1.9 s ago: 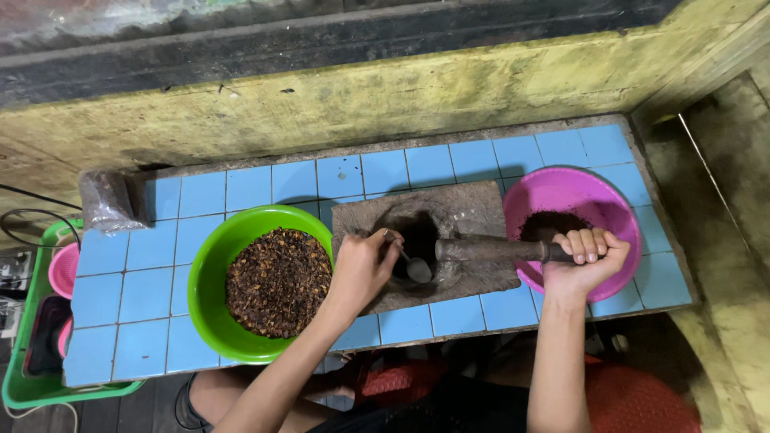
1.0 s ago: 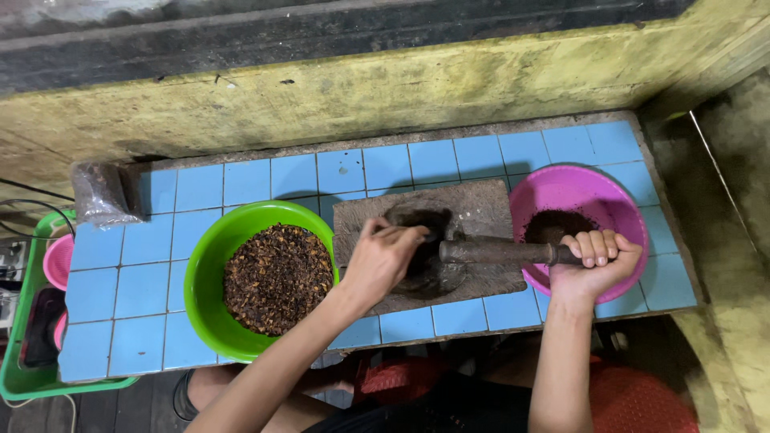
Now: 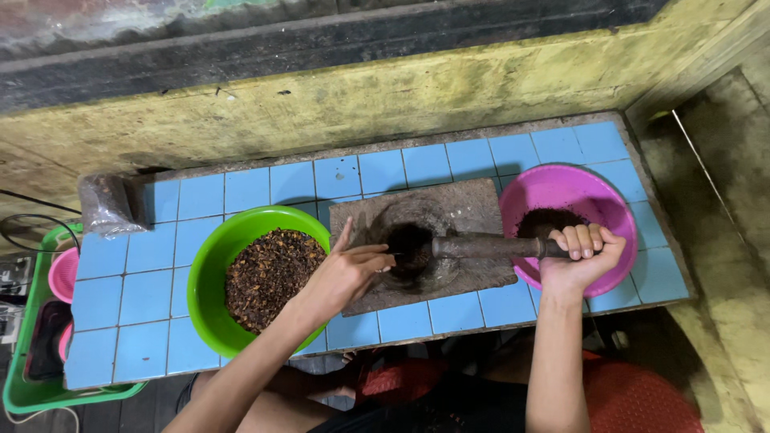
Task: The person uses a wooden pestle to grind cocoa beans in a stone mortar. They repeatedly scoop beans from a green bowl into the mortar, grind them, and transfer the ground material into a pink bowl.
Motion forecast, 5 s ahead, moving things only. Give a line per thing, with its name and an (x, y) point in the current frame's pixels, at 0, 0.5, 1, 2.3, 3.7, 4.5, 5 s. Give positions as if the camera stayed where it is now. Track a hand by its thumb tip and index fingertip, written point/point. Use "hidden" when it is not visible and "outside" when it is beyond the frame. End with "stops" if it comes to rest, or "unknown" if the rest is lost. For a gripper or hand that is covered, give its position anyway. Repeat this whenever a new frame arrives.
left hand: (382, 268)/(393, 270) (383, 254)/(389, 255) (380, 264)/(388, 263) (390, 247)/(387, 252) (392, 260)/(397, 259) (382, 251)/(388, 246) (392, 251)/(397, 247)

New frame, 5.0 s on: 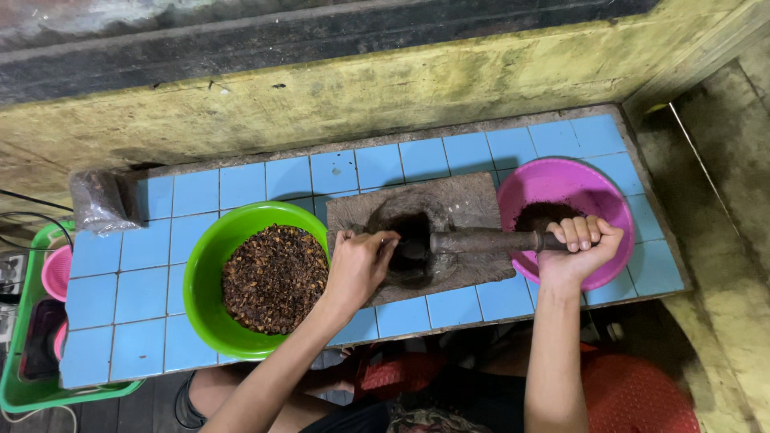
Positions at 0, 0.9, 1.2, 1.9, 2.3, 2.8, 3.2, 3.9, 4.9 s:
dark wooden pestle: (508, 241) (506, 240) (508, 242) (508, 241) (509, 241) (507, 242) (469, 231) (455, 225) (453, 236)
metal spoon: (404, 245) (395, 234) (402, 246) (402, 242) (395, 231) (376, 217) (366, 221) stops
left hand: (391, 246)/(396, 241) (388, 231)/(389, 231) (398, 240)/(400, 239) (389, 239)/(392, 233) (381, 233)/(387, 228) (350, 232)/(358, 223) stops
right hand: (603, 223)/(597, 241) (603, 223)/(597, 241) (603, 223)/(597, 241) (603, 224)/(597, 242) (603, 224)/(597, 241) (596, 221)/(592, 239) (525, 202)/(530, 225) (494, 198)/(500, 218) (496, 207)/(499, 228)

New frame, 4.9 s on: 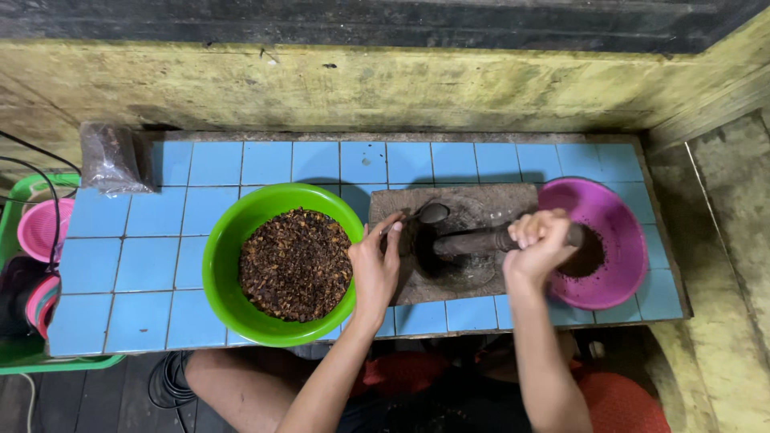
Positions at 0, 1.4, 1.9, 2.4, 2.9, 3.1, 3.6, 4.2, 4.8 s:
dark wooden pestle: (498, 239) (470, 249) (473, 238) (496, 240) (476, 238) (503, 241) (495, 246) (493, 243) (509, 245)
right hand: (548, 216)/(547, 237) (494, 224)/(500, 249) (489, 209)/(498, 235) (525, 211)/(532, 240) (492, 208)/(498, 236) (544, 218)/(547, 245) (532, 224)/(534, 249) (531, 219)/(531, 244) (555, 226)/(554, 252)

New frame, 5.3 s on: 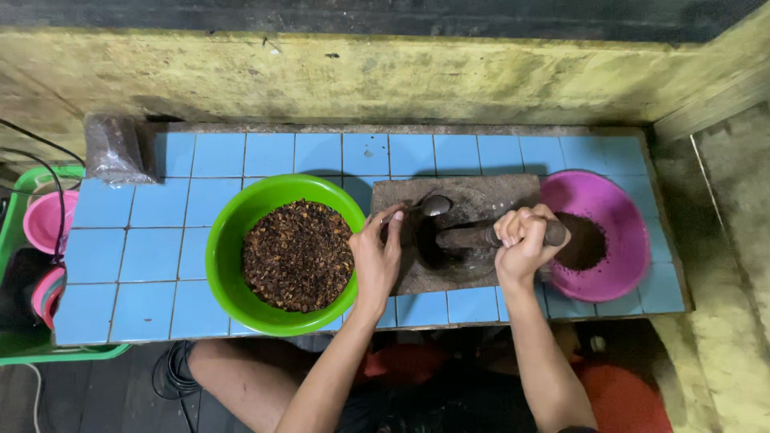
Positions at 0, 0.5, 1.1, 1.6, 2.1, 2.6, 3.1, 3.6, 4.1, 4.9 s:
dark wooden pestle: (491, 236) (491, 237) (483, 235) (517, 233) (492, 229) (497, 232) (493, 232) (495, 253) (518, 231) (493, 225)
right hand: (521, 211)/(523, 237) (516, 215)/(520, 239) (509, 210)/(514, 236) (563, 213)/(566, 243) (516, 201)/(521, 230) (530, 211)/(533, 236) (523, 209)/(525, 233) (521, 228)/(527, 258) (555, 208)/(559, 235) (510, 198)/(516, 226)

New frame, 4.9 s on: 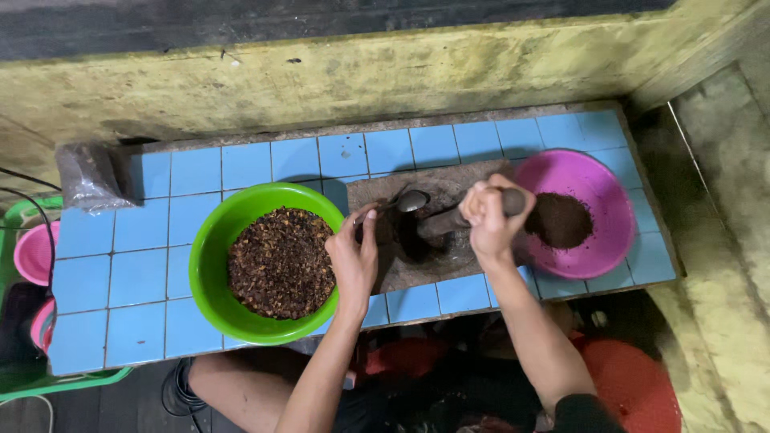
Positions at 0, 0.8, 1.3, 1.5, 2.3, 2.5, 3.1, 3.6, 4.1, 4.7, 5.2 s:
dark wooden pestle: (463, 215) (448, 222) (444, 227) (447, 223) (460, 216) (464, 211) (475, 214) (467, 213) (453, 219) (454, 213) (452, 219)
right hand: (476, 187)/(485, 214) (457, 200)/(465, 218) (431, 207)/(460, 210) (433, 187)/(433, 196) (474, 171)/(486, 203) (472, 168)/(485, 205) (493, 171)/(503, 208) (488, 171)/(499, 204) (464, 185)/(477, 213) (464, 181)/(478, 205) (462, 188)/(476, 214)

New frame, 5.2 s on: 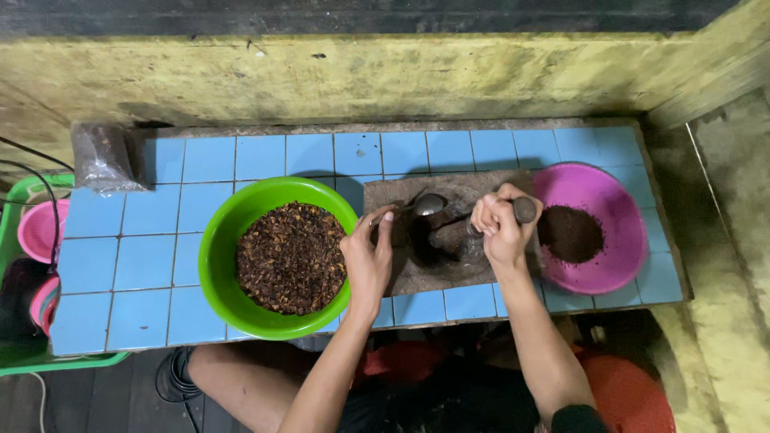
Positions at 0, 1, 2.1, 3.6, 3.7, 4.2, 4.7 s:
dark wooden pestle: (472, 227) (474, 231) (472, 231) (476, 231) (484, 234) (493, 228) (475, 228)
right hand: (484, 197)/(497, 223) (489, 200)/(498, 228) (484, 199)/(493, 225) (490, 193)/(497, 226) (506, 196)/(512, 230) (518, 194)/(526, 229) (483, 189)/(495, 223)

